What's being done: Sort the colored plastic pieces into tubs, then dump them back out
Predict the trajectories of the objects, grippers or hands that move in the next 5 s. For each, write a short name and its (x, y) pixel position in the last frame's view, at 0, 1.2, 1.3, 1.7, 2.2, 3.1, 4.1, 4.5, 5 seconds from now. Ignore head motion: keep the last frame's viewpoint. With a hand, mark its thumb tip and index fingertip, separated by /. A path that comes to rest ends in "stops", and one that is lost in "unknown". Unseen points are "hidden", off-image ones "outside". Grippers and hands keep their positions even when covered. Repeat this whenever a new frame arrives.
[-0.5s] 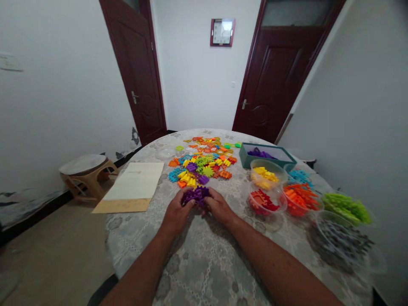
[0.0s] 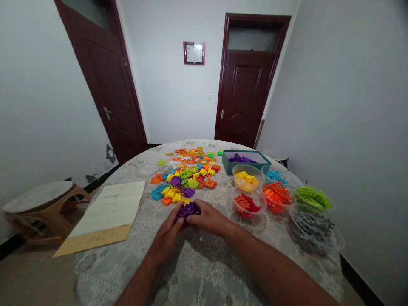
bunch of purple plastic pieces: (188, 210) (241, 159) stops
heap of mixed-color plastic pieces: (180, 183) (180, 183) (180, 183) (180, 183) (181, 187) (189, 204) (195, 209) stops
orange ridged plastic piece: (166, 201) (166, 201) (166, 201) (166, 201) (166, 201) (179, 232) (198, 234) (208, 235) (208, 235)
right hand: (188, 220)/(188, 213) (198, 229)/(190, 219) (198, 233)/(189, 222) (197, 236)/(189, 224) (199, 235)/(191, 225) (194, 233)/(191, 218) (207, 219)/(201, 211) (214, 212)/(205, 207) (215, 212)/(206, 208)

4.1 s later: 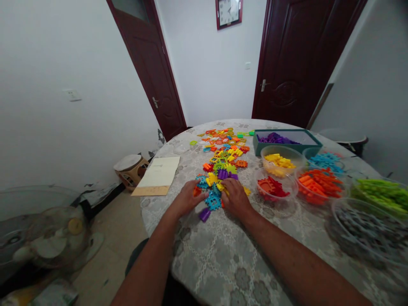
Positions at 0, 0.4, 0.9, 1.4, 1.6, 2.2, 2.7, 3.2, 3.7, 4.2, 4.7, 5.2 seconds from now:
bunch of yellow plastic pieces: hidden hidden hidden hidden hidden (227, 192) (233, 195) (232, 197) (231, 201) (235, 191) (235, 192) (232, 190)
left hand: (206, 194)/(202, 181) (211, 210)/(204, 187) (219, 200)/(210, 180) (220, 197)/(218, 186) (222, 195)/(221, 184) (214, 192)/(217, 184) (222, 195)/(227, 190) (222, 194)/(223, 190) (222, 197)/(224, 192) (222, 197)/(223, 194) (221, 194)/(225, 188) (221, 190)/(222, 183)
right hand: (225, 192)/(220, 185) (232, 187)/(223, 182) (232, 188)/(225, 183) (231, 186)/(224, 182) (229, 191)/(223, 189) (226, 200)/(222, 194) (239, 188)/(236, 183) (236, 199)/(232, 195) (230, 209)/(226, 202) (232, 193)/(232, 190) (233, 186)/(234, 189) (233, 187)/(233, 188)

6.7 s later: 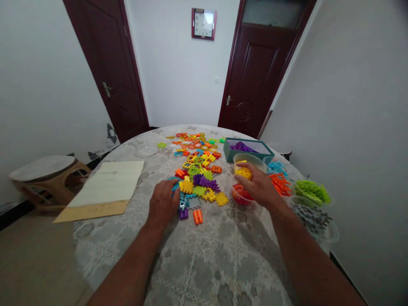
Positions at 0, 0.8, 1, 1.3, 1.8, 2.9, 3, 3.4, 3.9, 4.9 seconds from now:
yellow toothed plastic piece: (210, 196) (210, 196) (210, 196) (208, 196) (211, 202) (251, 161) hidden hidden hidden hidden
yellow square plastic piece: (221, 199) (221, 199) (221, 199) (221, 199) (221, 199) (221, 199) (221, 199) (221, 199) (220, 203) (244, 163)
left hand: (179, 189)/(180, 183) (175, 189)/(176, 184) stops
right hand: (237, 176)/(236, 167) (246, 166)/(240, 160) (232, 180)/(226, 175) (209, 204)/(206, 197) (213, 207)/(214, 208) (252, 161)/(252, 162) unknown

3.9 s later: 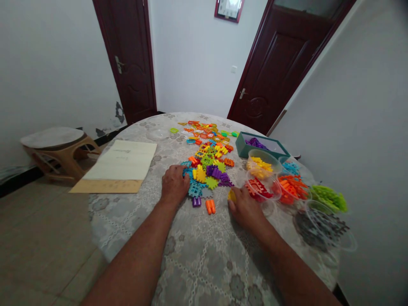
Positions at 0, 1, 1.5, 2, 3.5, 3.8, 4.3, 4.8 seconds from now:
yellow square plastic piece: (232, 196) (264, 159) hidden hidden hidden hidden hidden hidden
orange ridged plastic piece: (210, 207) (210, 207) (213, 207) (292, 178) hidden hidden hidden hidden
purple ridged plastic piece: (197, 201) (197, 201) (197, 201) (197, 201) (197, 201) (196, 209) stops
gray toothed plastic piece: hidden hidden hidden hidden (213, 195) (218, 195) (225, 193) (230, 189)
blue toothed plastic piece: hidden hidden hidden hidden (200, 198) (209, 206) (220, 196) (232, 190)
left hand: (185, 174)/(186, 168) (186, 173)/(187, 168) (187, 172)/(187, 168) (188, 172)/(188, 168) (192, 176)/(193, 171) (200, 181)/(203, 178) (204, 186)/(205, 180) (201, 184)/(206, 179)
right hand: (232, 201)/(232, 191) (273, 157)/(269, 153) (213, 213)/(209, 203) (294, 173)/(289, 169) (226, 192)/(219, 185) (208, 214)/(206, 199) (223, 191)/(222, 194) (227, 188)/(224, 187)

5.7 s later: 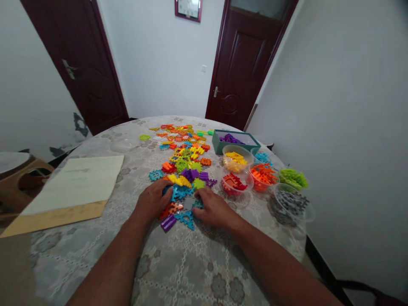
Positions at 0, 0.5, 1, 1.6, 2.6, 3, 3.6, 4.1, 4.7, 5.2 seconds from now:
gray toothed plastic piece: (198, 202) (207, 194) (299, 182) hidden hidden hidden hidden hidden hidden hidden
blue toothed plastic piece: (198, 205) (202, 200) (293, 189) (291, 195) (287, 179) (275, 156) hidden hidden hidden hidden
blue triangular plastic piece: (186, 219) (186, 219) (186, 219) (186, 219) (186, 219) (186, 219) (183, 222) (192, 202) hidden hidden
bunch of blue plastic pieces: (181, 193) (181, 193) (181, 193) (181, 193) (181, 193) (181, 193) (173, 194) (180, 194) (194, 191) (194, 193)
left hand: (171, 188)/(174, 184) (172, 187)/(173, 184) (171, 185)/(170, 182) (170, 185)/(169, 183) (170, 186)/(171, 184) (166, 188)/(169, 183) (167, 185)/(168, 178) (176, 188)/(176, 181) (178, 200)/(181, 191) (182, 200)/(184, 194)
right hand: (195, 210)/(195, 199) (202, 196)/(203, 194) (291, 183)/(287, 179) (292, 191)/(291, 187) (289, 177)/(287, 175) (279, 152)/(277, 150) (189, 227)/(190, 216) (190, 210)/(195, 205) (199, 196)/(199, 195) (202, 194)/(200, 189)

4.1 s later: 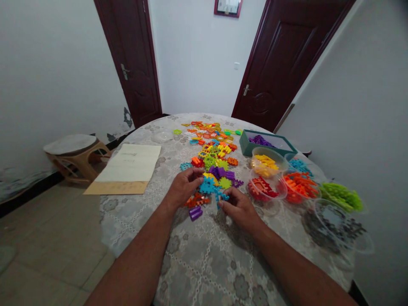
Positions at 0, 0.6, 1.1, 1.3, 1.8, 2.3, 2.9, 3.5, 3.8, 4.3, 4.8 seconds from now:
bunch of blue plastic pieces: (209, 187) (221, 187) (221, 188) (220, 188) (222, 189) (231, 189) (226, 188) (279, 165) (304, 158) (300, 164) (300, 164)
left hand: (206, 180)/(205, 174) (205, 192)/(209, 184) (209, 193)/(212, 187) (211, 196)/(217, 184) (209, 194)/(213, 184) (205, 190)/(206, 191) (211, 183)/(211, 188) (205, 177)/(204, 181) (205, 178)/(204, 182) (203, 177)/(202, 181) (201, 185)/(203, 183)
right hand: (218, 204)/(222, 200) (226, 192)/(226, 191) (228, 191)/(226, 186) (230, 189)/(227, 187) (230, 188)/(229, 187) (231, 192)/(229, 185) (227, 194)/(226, 182) (278, 173)/(271, 164) (306, 159)/(305, 156) (309, 155)/(301, 150) (224, 200)/(215, 191)

